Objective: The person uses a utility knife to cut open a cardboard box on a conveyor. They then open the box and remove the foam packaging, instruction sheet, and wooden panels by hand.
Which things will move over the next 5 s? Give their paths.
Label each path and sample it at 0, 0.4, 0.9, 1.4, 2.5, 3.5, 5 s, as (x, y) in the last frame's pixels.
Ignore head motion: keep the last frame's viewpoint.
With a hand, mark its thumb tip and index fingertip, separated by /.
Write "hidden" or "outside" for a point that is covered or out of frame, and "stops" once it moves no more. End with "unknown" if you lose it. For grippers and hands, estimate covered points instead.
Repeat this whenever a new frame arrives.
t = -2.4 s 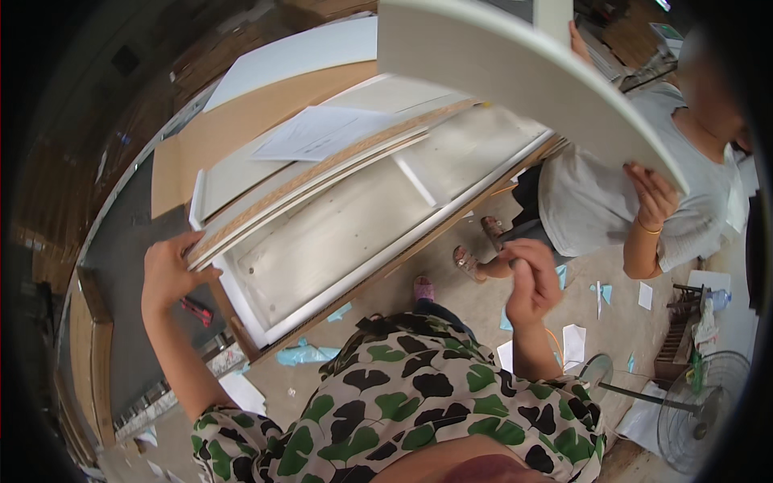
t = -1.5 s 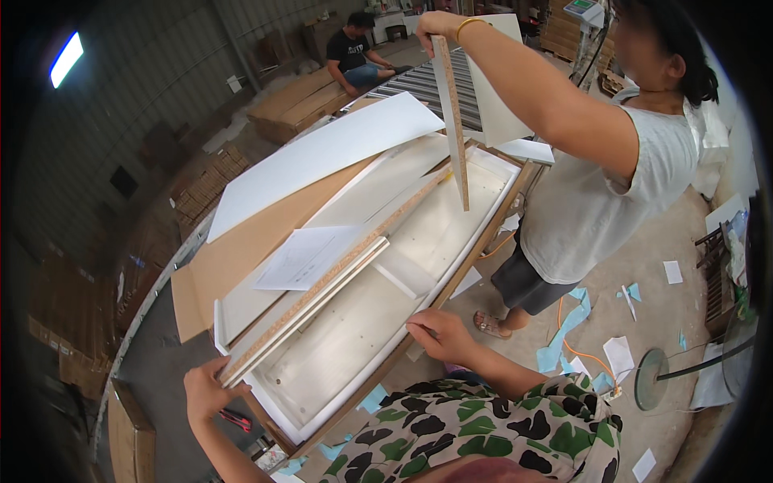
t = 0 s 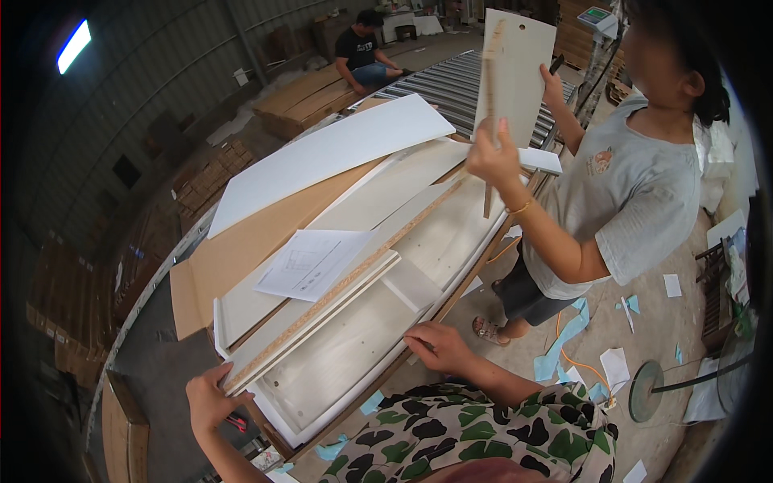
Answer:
stack of long cream wooden panels: (347, 280) (347, 277) (348, 276) (347, 275) (348, 277) (349, 277) (320, 306)
left hand: (249, 397)/(227, 366) (249, 396)/(227, 365) (249, 396)/(227, 365) (249, 396)/(226, 364) (250, 397)/(227, 365) (251, 397)/(229, 365) (229, 397)/(215, 376)
right hand: (409, 338)/(408, 334) (407, 339)/(406, 335) (406, 339)/(405, 335) (405, 339)/(405, 335) (407, 340)/(406, 335) (406, 340)/(406, 336) (455, 283)/(452, 279)

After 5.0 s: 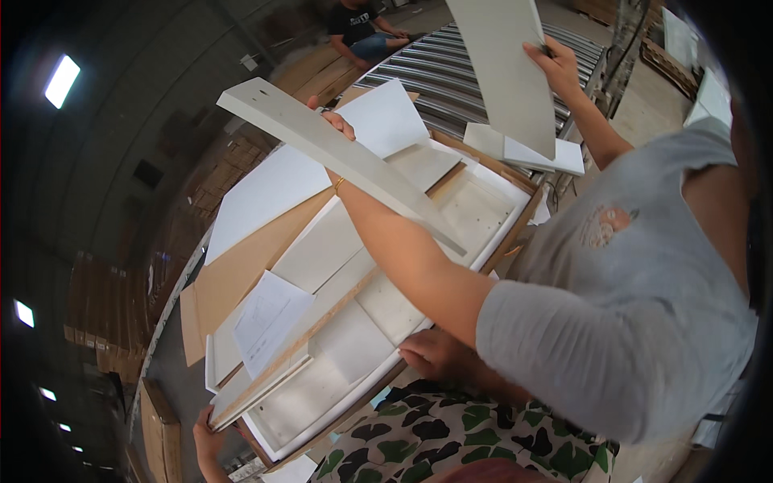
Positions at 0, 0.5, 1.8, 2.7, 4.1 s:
stack of long cream wooden panels: (302, 336) (303, 336) (286, 370) (271, 381) (272, 376)
right hand: (408, 348)/(407, 342) (541, 53)/(536, 45) (366, 423)/(365, 416) (366, 441)/(364, 433) (466, 477)/(455, 462)

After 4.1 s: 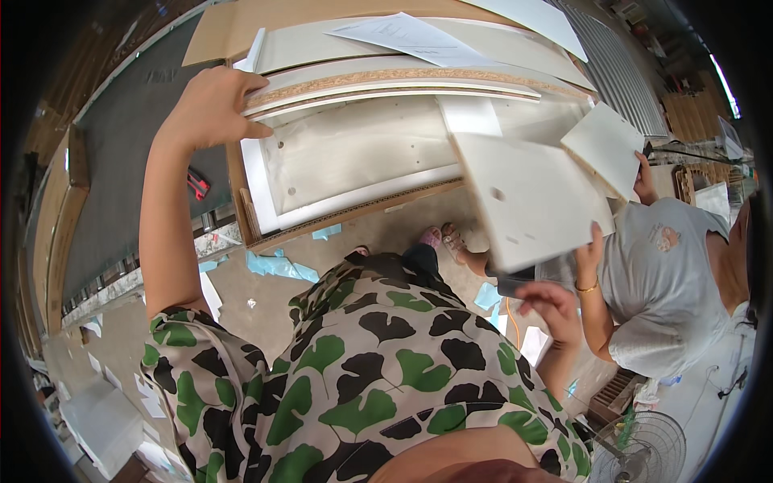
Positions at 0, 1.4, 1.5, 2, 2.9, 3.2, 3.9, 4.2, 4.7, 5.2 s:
stack of long cream wooden panels: (417, 80) (395, 90) (404, 88) (406, 90) (412, 92) (409, 94) (407, 91) (405, 91) (409, 91) (405, 99)
left hand: (255, 130)/(258, 83) (255, 144)/(255, 100) (256, 143)/(257, 97) (256, 146)/(254, 105) (258, 147)/(247, 117) (257, 147)/(247, 118) (258, 146)/(246, 119) (253, 153)/(252, 110) (259, 149)/(247, 119) (263, 150)/(258, 114)
right hand: (540, 302)/(532, 282) (468, 155)/(468, 133) (476, 165)/(474, 153) (485, 136)/(483, 131) (468, 147)/(468, 134) (461, 141)/(466, 130) (471, 139)/(466, 133) (471, 142)/(466, 134) (466, 143)/(460, 130) (361, 171)/(341, 154)

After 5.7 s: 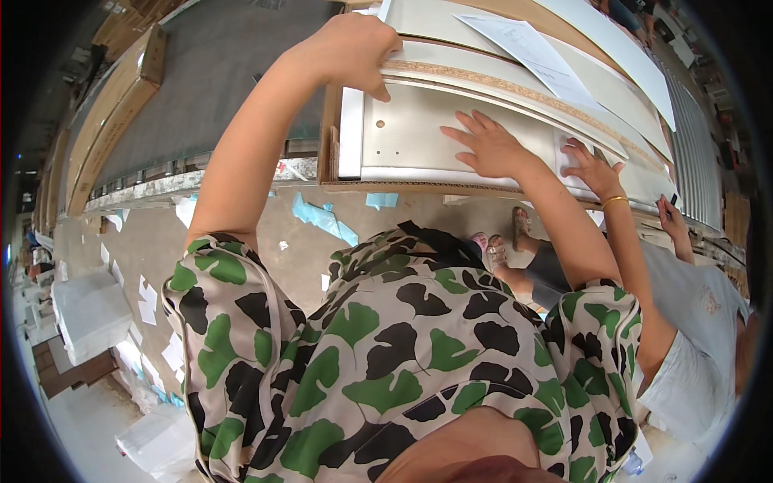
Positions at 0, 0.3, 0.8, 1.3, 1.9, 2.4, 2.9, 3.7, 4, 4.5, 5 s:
stack of long cream wooden panels: (525, 94) (527, 108) (535, 103) (538, 107) (535, 107) (531, 108) (528, 117) (504, 136) (497, 128) (494, 124) (487, 123)
left hand: (376, 90)/(380, 58) (367, 101)/(377, 65) (372, 93)/(374, 59) (373, 99)/(383, 58) (372, 101)/(384, 59) (370, 101)/(383, 56) (369, 110)/(384, 67) (385, 139)/(382, 98) (376, 154)/(376, 98) (373, 148)/(367, 103) (376, 145)/(368, 104)
right hand: (459, 151)/(444, 124) (443, 150)/(438, 127) (433, 176)/(442, 172) (433, 175)/(442, 175) (433, 174)/(443, 175) (432, 175)/(441, 174) (432, 175)/(442, 174) (459, 194)/(464, 188) (546, 176)/(549, 172) (553, 183)/(572, 162) (557, 195)/(573, 147)

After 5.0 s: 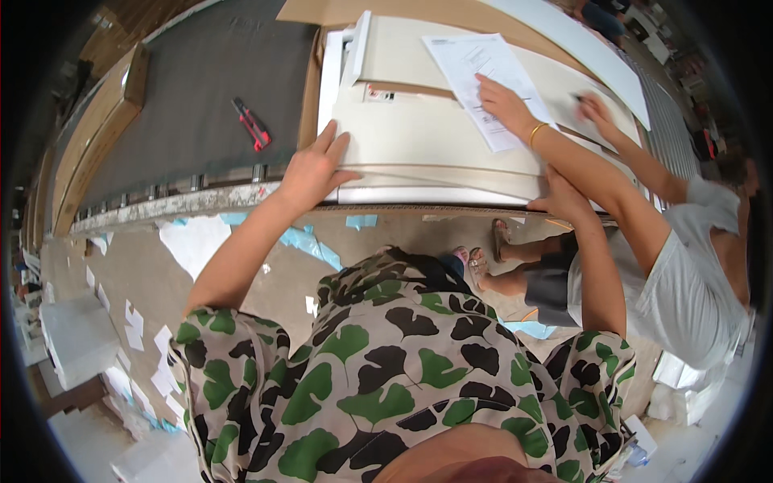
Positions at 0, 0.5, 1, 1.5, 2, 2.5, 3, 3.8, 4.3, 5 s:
stack of long cream wooden panels: (465, 142) (468, 139) (476, 147) (498, 165) (498, 165) (524, 134) (514, 122) (528, 122) (528, 117) (530, 109)
left hand: (356, 169)/(348, 129) (370, 170)/(366, 140) (378, 144)/(370, 114) (376, 136)/(362, 108) (371, 132)/(359, 109) (417, 153)/(410, 98) (412, 172)/(421, 102) (405, 169)/(419, 102) (410, 168)/(418, 100) (418, 164)/(430, 102)
right hand: (536, 208)/(551, 160) (550, 190)/(566, 178) (547, 193)/(561, 194) (535, 195)/(546, 200) (545, 188)/(549, 193) (546, 190)/(548, 194) (558, 194)/(552, 184) (577, 204)/(578, 199) (582, 203)/(584, 199) (594, 200)/(595, 196)

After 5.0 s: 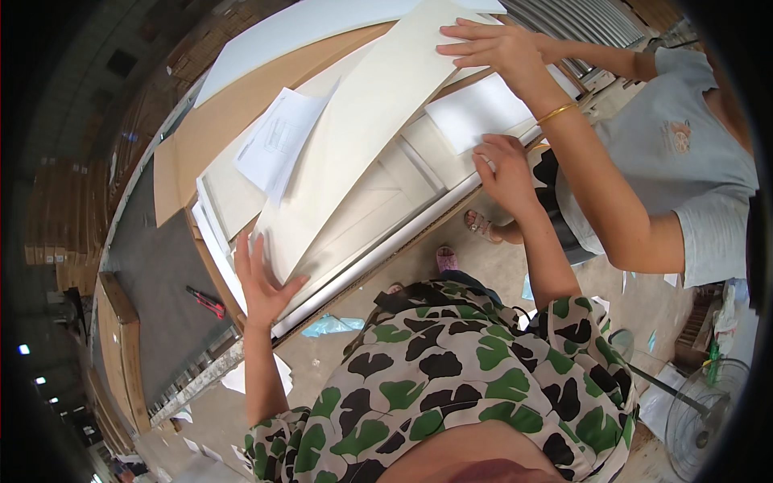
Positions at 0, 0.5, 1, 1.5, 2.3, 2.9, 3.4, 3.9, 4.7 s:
stack of long cream wooden panels: (350, 135) (361, 129) (361, 129) (377, 163) (361, 193) (372, 193) (370, 196) (377, 200) (377, 200)
left hand: (300, 272)/(262, 232) (408, 219)/(405, 199) (434, 196)/(433, 177) (345, 225)/(330, 203) (385, 234)/(382, 225) (341, 223)/(314, 193) (339, 250)/(308, 210) (323, 249)/(290, 216) (322, 252)/(292, 223)
right hand: (480, 154)/(480, 147) (437, 171)/(437, 166) (443, 165)/(447, 167) (444, 169)/(459, 182) (443, 177)/(449, 177) (445, 174)/(453, 177) (443, 174)/(452, 176) (493, 109)/(490, 111) (534, 76)/(515, 60)

